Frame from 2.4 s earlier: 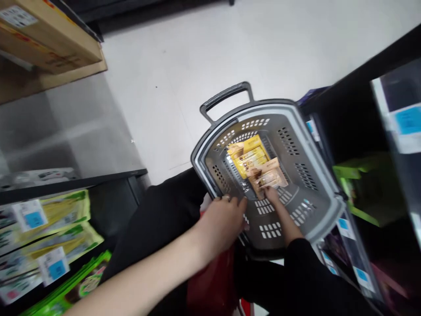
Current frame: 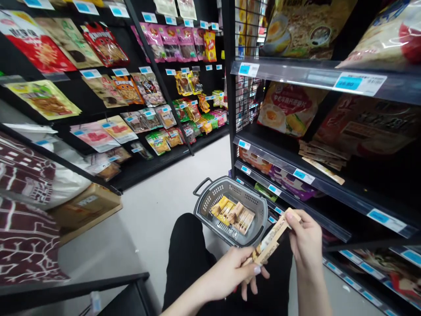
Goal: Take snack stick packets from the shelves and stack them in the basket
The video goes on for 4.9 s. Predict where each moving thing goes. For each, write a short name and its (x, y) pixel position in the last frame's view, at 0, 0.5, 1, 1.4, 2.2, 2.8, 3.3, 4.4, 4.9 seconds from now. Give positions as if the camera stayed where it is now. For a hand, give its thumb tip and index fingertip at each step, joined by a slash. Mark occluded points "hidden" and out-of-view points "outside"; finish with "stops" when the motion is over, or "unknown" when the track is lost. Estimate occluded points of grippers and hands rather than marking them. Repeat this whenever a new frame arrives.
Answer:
beige snack stick packet: (271, 240) (271, 248) (239, 225) (230, 220) (249, 225) (257, 245) (241, 217) hidden hidden
beige snack stick packet: (324, 170) (324, 170) (319, 167) (342, 166) (266, 229) (266, 239) (265, 221) (262, 232) (248, 231)
left hand: (265, 267)/(266, 271) (258, 278)/(260, 267) (237, 253)/(236, 223) (240, 238)/(245, 241) (253, 247)/(257, 253) (249, 243)/(267, 270) (255, 242)/(248, 247) (254, 263)/(259, 258) (248, 247)/(247, 226)
right hand: (286, 213)/(286, 213) (301, 222)/(278, 216) (323, 171)/(325, 170) (335, 173)/(338, 172) (258, 227)/(260, 222) (288, 205)/(285, 210) (255, 238)/(257, 222) (278, 215)/(274, 205) (265, 203)/(264, 201)

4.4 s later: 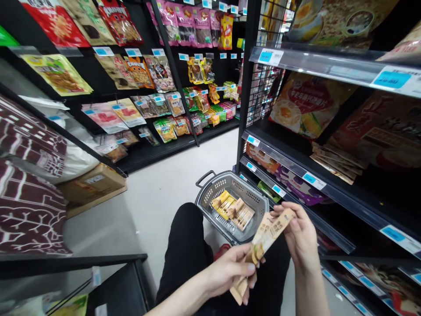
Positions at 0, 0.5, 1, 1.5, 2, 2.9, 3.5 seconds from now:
beige snack stick packet: (268, 236) (254, 232) (242, 230) (230, 229) (229, 227) (238, 236) (230, 229)
beige snack stick packet: hidden hidden (325, 164) (321, 168) (288, 199) (262, 238) (260, 233)
left hand: (258, 269)/(262, 262) (251, 250)/(250, 226) unknown
right hand: (289, 221)/(284, 209) (273, 205)/(271, 203) (329, 171)/(333, 170) (327, 173)/(329, 172) (290, 197)/(279, 193) (278, 209)/(278, 208) (266, 225)/(271, 202)

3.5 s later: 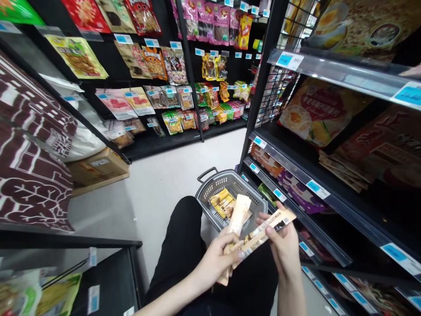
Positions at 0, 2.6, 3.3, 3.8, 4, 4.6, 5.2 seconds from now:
beige snack stick packet: (262, 233) hidden (228, 221) (235, 236) (239, 242) (227, 254) (224, 233)
beige snack stick packet: hidden hidden (337, 185) (263, 241) (266, 251) (255, 254) (255, 239)
right hand: (269, 226)/(275, 205) (339, 176)/(343, 174) (331, 191)/(337, 189) (252, 243)/(256, 236) (242, 263)/(247, 248) (279, 239)/(280, 240) (242, 250)/(245, 237)

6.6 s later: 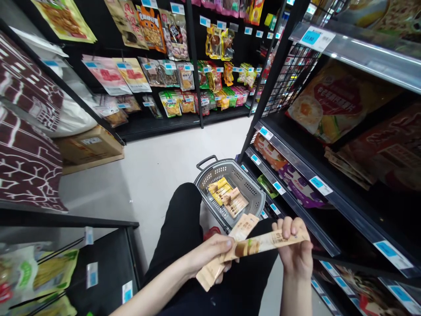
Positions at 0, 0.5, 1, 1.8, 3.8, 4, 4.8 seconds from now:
beige snack stick packet: (232, 244) (228, 216) (234, 222) (232, 213) hidden hidden hidden
beige snack stick packet: (266, 241) (256, 222) (260, 231) (260, 223) (235, 215) (230, 214) (215, 210)
left hand: (234, 242)/(233, 260) (241, 242)/(242, 235) (243, 245)/(241, 254) (245, 239)/(243, 240) (236, 227)/(240, 223) unknown
right hand: (306, 242)/(294, 236) (236, 235)/(235, 226) (291, 212)/(287, 211) (248, 228)/(253, 215) (309, 180)/(313, 178) (339, 162)/(340, 155) (352, 152)/(353, 151)

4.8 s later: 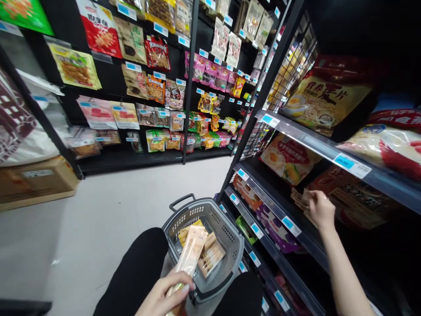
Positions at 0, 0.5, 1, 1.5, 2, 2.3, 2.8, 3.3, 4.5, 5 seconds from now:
beige snack stick packet: (187, 261) (199, 273) (201, 274) (205, 308) (203, 271) (200, 272) (201, 276) (210, 290) hidden hidden
beige snack stick packet: (307, 197) (230, 268) (231, 270) (236, 293) (232, 260) (232, 263) (229, 276) (233, 285) (212, 288) (195, 278)
beige snack stick packet: hidden (319, 240) (319, 240) (319, 240) (319, 240) (319, 240) (319, 240) (319, 240) (319, 240) (319, 228)
left hand: (193, 285)/(193, 294) (205, 300)/(203, 311) (207, 301)/(207, 312) outside (216, 299)/(215, 309) (211, 302)/(212, 304) (212, 306)/(208, 315) outside (213, 311)/(220, 300) (199, 286)/(202, 256)
right hand: (308, 195)/(309, 195) (252, 248)/(261, 248) (231, 265)/(227, 261) (257, 246)/(260, 247) (213, 276)/(216, 261) (219, 269)/(219, 261) (256, 233)/(251, 239) (259, 237)/(251, 238) (228, 244)/(227, 240) (323, 235)/(324, 229)

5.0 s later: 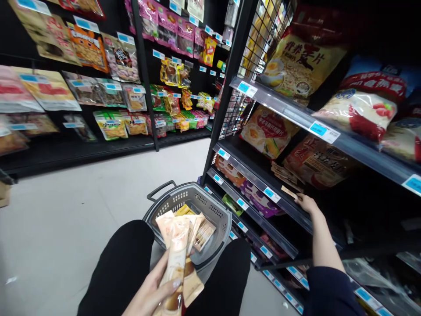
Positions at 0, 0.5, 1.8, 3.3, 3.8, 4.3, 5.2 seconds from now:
beige snack stick packet: (176, 263) (177, 275) (188, 275) (178, 275) (178, 272) (176, 258) (187, 260)
beige snack stick packet: (293, 194) hidden (201, 261) (204, 243) (205, 249) (202, 250) (209, 253)
left hand: (180, 271)/(183, 241) (181, 280)/(189, 236) outside/(208, 250) (193, 283)/(199, 243) (191, 286)/(199, 249) (193, 280)/(196, 247) (196, 288)/(203, 248)

